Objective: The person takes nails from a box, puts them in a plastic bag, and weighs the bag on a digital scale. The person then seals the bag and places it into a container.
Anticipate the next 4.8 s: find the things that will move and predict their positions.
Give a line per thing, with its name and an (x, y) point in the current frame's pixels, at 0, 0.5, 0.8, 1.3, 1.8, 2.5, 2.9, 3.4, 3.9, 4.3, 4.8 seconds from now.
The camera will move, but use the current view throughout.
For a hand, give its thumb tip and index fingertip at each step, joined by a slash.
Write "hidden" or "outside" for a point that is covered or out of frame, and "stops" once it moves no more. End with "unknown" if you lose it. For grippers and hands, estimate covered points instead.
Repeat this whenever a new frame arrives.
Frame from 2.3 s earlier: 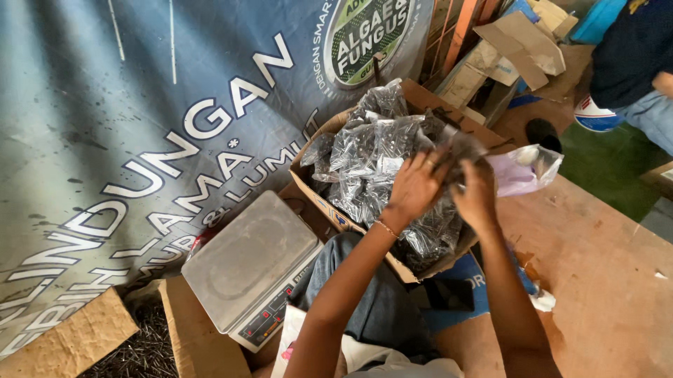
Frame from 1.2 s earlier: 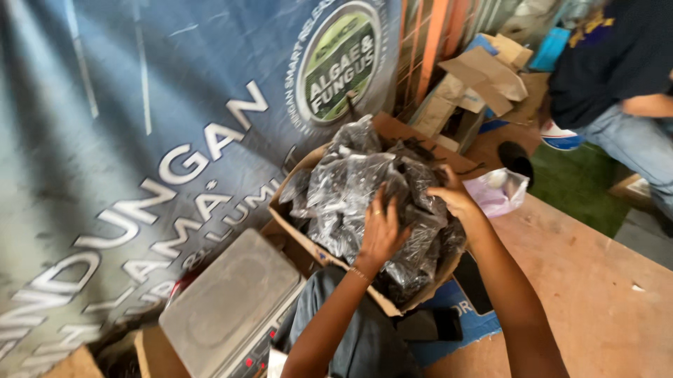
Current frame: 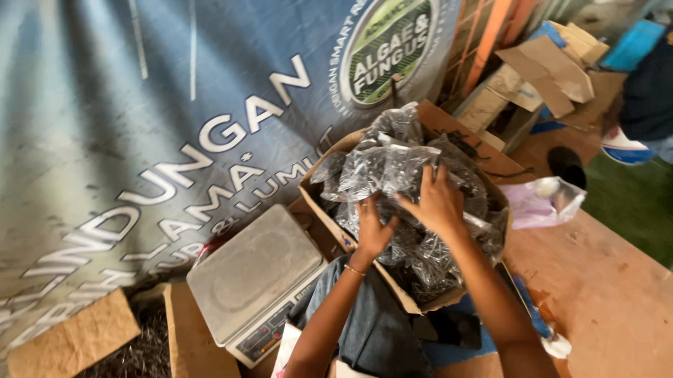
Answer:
clear bag filled with nails: (408, 170) (408, 166) (403, 146) (363, 165) (370, 171) (365, 168) stops
clear bag filled with nails: (397, 124) (397, 124) (397, 124) (397, 124) (397, 124) (390, 124) (390, 121) (299, 183) stops
small open clear plastic bag: hidden hidden hidden hidden hidden hidden hidden hidden (290, 342) (274, 330) (245, 332)
left hand: (397, 223)/(383, 196) (394, 233)/(388, 207) (359, 222)/(351, 203) (340, 218)/(335, 204) (380, 219)/(355, 201) (379, 231)/(367, 203) (376, 238)/(369, 199) (274, 314)/(262, 301) (313, 365)/(286, 341) (306, 368)/(268, 344) (261, 340)/(244, 332)
right hand: (398, 207)/(425, 176) (394, 202)/(422, 181) (400, 151)/(410, 130) (355, 145)/(343, 145) (371, 179)/(395, 148) (383, 147)/(388, 128) (376, 152)/(374, 141) (301, 317)/(291, 316) (297, 348)/(298, 347) (277, 315)/(278, 315) (250, 341)/(250, 305)

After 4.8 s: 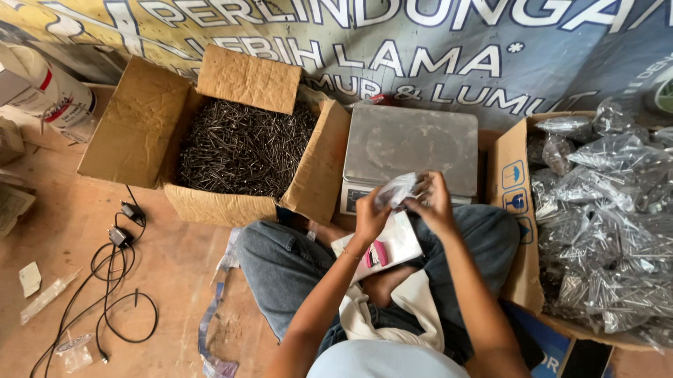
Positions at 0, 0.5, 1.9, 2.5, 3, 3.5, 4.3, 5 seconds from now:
small open clear plastic bag: (396, 191) (381, 200) (265, 167) (228, 151) (217, 154) (230, 158) (218, 154) (225, 154)
left hand: (399, 208)/(392, 189) (367, 196)/(355, 193) (237, 163)/(247, 168) (218, 141)/(227, 142) (219, 152)/(191, 153) (222, 157)/(224, 147) (213, 158)/(207, 141) (220, 158)/(218, 142)
right hand: (402, 201)/(420, 175) (401, 193)/(405, 191) (259, 168)/(262, 161) (216, 142)/(214, 146) (212, 156)/(222, 135) (232, 162)/(219, 160) (254, 195)/(251, 155) (249, 194)/(238, 165)

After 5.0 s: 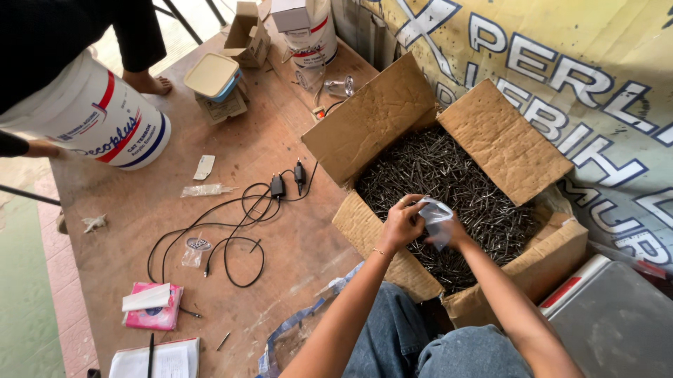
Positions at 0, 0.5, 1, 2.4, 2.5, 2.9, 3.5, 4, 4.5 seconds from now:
small open clear plastic bag: (436, 219) (440, 222) (451, 213) (457, 223) (454, 221) (438, 218) (440, 223) stops
left hand: (426, 218)/(440, 205) (430, 221)/(441, 206) (439, 216)/(434, 208) (462, 241)/(462, 213) (454, 234)/(454, 206) (441, 223)/(440, 198) (442, 229)/(448, 208) (441, 230)/(448, 212) (445, 236)/(457, 209)
right hand: (411, 251)/(418, 211) (416, 248)/(427, 231) (465, 237)/(479, 225) (463, 223)/(458, 211) (476, 215)/(471, 204) (431, 279)/(443, 237) (454, 288)/(436, 252) (464, 281)/(452, 263) (456, 272)/(449, 257)

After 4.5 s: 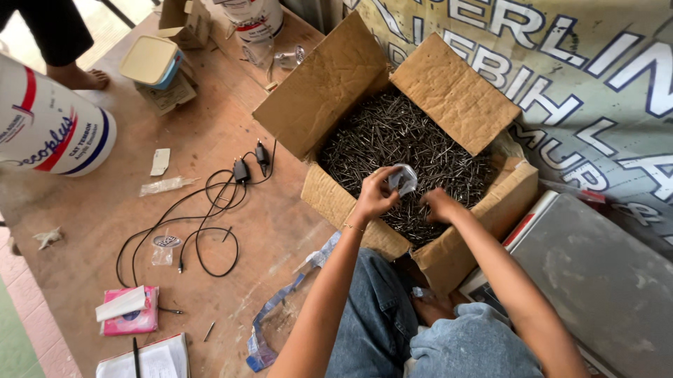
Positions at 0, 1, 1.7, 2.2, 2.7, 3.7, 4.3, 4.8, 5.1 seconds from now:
handful of dark nails: hidden hidden hidden hidden hidden (420, 222) (407, 178) hidden hidden
left hand: (403, 192)/(411, 164) (397, 189)/(403, 167) (395, 182)/(402, 157) (394, 182)/(403, 160) (394, 183)/(404, 161) (413, 180)/(408, 163) (401, 191)/(409, 160) (395, 181)/(402, 154) (398, 180)/(401, 154)
right hand: (422, 227)/(415, 214) (423, 187)/(427, 162) (399, 254)/(391, 210) (417, 259)/(388, 214) (412, 252)/(385, 223) (418, 245)/(407, 236) (412, 191)/(404, 180) (408, 168)/(402, 156) (399, 162)/(398, 128)

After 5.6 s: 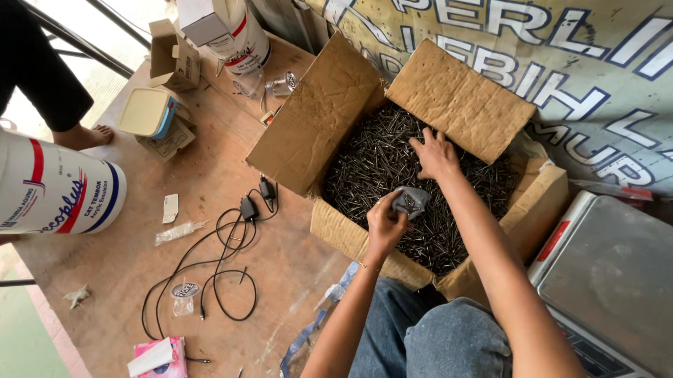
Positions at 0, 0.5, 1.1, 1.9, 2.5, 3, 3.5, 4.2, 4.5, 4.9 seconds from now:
small open clear plastic bag: (411, 203) (409, 205) (410, 205) (416, 208) (437, 224) (430, 215) (430, 219) (439, 217) stops
handful of dark nails: hidden hidden hidden (444, 194) (436, 217) (432, 214) hidden hidden hidden hidden
left hand: (405, 214)/(410, 187) (405, 214)/(409, 188) (405, 213)/(410, 189) (413, 216)/(413, 190) (435, 233)/(440, 203) (429, 229)/(431, 198) (426, 224)/(428, 196) (427, 218)/(440, 213) (428, 216)/(442, 206) (429, 215)/(437, 193)
right hand: (417, 185)/(407, 140) (427, 187)/(411, 151) (422, 172)/(413, 148) (438, 207)/(440, 198) (427, 231)/(433, 220) (428, 227)/(429, 217) (441, 218)/(441, 207) (442, 194)/(445, 203) (461, 217)/(442, 187) (470, 215)/(447, 189)

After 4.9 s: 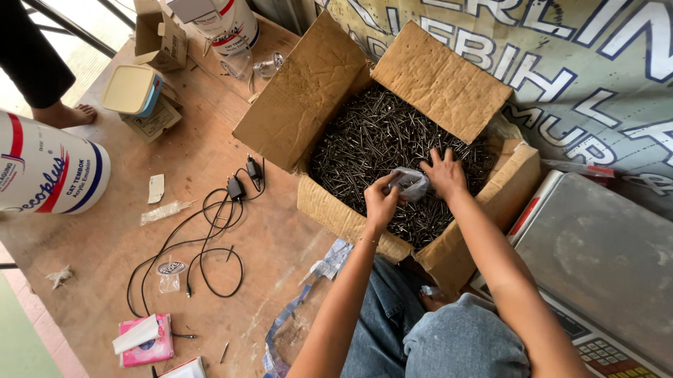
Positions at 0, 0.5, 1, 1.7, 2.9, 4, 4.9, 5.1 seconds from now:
handful of dark nails: hidden hidden hidden (449, 159) (428, 173) (403, 188) hidden hidden
right hand: (441, 191)/(420, 166) (434, 165)/(430, 171) (435, 165)/(431, 161) (436, 195)/(436, 167) (425, 193)/(430, 180) (409, 186)/(412, 177) (403, 184)/(408, 182) (416, 185)/(418, 171)

